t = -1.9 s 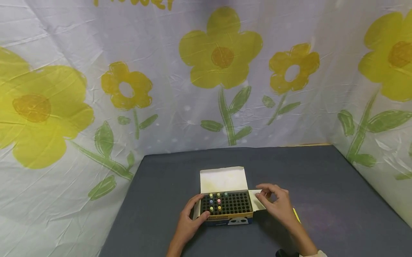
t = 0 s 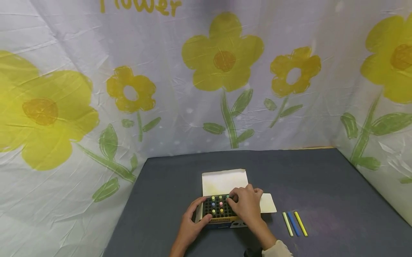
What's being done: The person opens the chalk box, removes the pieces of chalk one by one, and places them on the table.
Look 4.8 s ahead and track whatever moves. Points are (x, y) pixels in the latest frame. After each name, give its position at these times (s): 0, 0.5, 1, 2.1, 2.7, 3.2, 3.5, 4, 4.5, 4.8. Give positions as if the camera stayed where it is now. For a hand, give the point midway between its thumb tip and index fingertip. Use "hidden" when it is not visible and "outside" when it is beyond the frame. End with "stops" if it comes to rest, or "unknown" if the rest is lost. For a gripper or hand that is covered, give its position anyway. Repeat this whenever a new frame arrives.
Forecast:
green chalk stick: (228, 197) (228, 196) (228, 194) (247, 196) (278, 199) (299, 209) (307, 219) (310, 224) stops
right hand: (224, 197) (223, 196) (223, 192) (245, 186) (276, 188) (293, 197) (299, 205) (298, 211) (295, 212) (295, 212)

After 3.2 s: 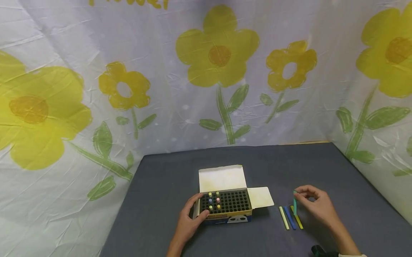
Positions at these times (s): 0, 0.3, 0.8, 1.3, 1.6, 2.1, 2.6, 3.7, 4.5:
green chalk stick: (295, 204) (303, 213) (305, 219) (304, 219) stops
right hand: (289, 192) (295, 200) (294, 205) (291, 207) (291, 207) (284, 194) (261, 193) (216, 204) (213, 205)

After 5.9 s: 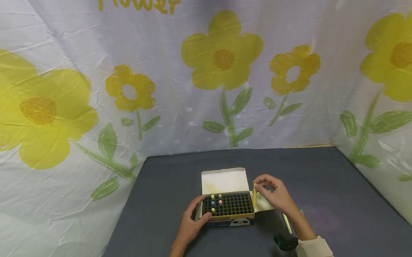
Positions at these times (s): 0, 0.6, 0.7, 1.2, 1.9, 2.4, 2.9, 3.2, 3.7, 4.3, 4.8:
orange-yellow chalk stick: (254, 196) (293, 201) (298, 204) (312, 219) stops
right hand: (251, 184) (286, 189) (290, 190) (301, 206) (300, 210) (291, 195) (265, 188) (248, 188) (223, 198) (216, 202) (215, 200)

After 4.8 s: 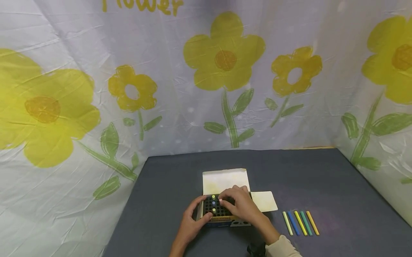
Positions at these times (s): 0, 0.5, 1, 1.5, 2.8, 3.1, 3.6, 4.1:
pink chalk stick: (221, 201) (221, 199) (228, 194) (251, 191) (306, 211) (319, 217) (320, 224) (320, 225)
right hand: (216, 200) (215, 194) (225, 184) (247, 180) (298, 196) (309, 203) (306, 211) (305, 212)

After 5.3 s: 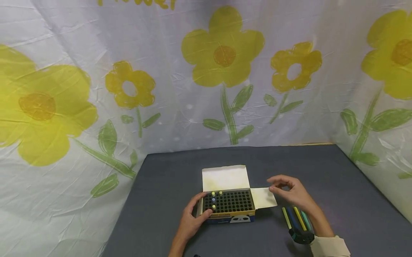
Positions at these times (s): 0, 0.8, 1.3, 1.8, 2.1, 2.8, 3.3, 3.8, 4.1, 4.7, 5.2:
yellow-green chalk stick: (221, 193) (221, 193) (221, 193) (220, 192) (220, 192) (219, 190) (222, 186) (237, 192) (253, 194) (291, 200) (319, 214)
right hand: (264, 185) (230, 190) (221, 193) (217, 192) (216, 192) (214, 188) (218, 180) (234, 182) (249, 183) (286, 187) (309, 201)

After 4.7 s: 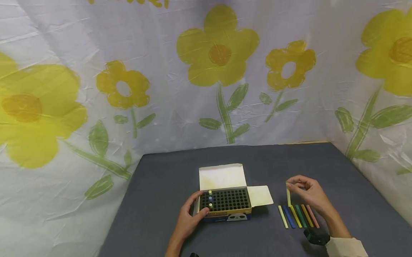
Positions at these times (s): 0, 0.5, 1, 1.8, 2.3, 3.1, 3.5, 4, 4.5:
yellow-green chalk stick: (288, 196) (314, 209) (318, 215) stops
right hand: (283, 184) (304, 196) (306, 203) (301, 194) (271, 182) (221, 195) (213, 201) (206, 205) (205, 200)

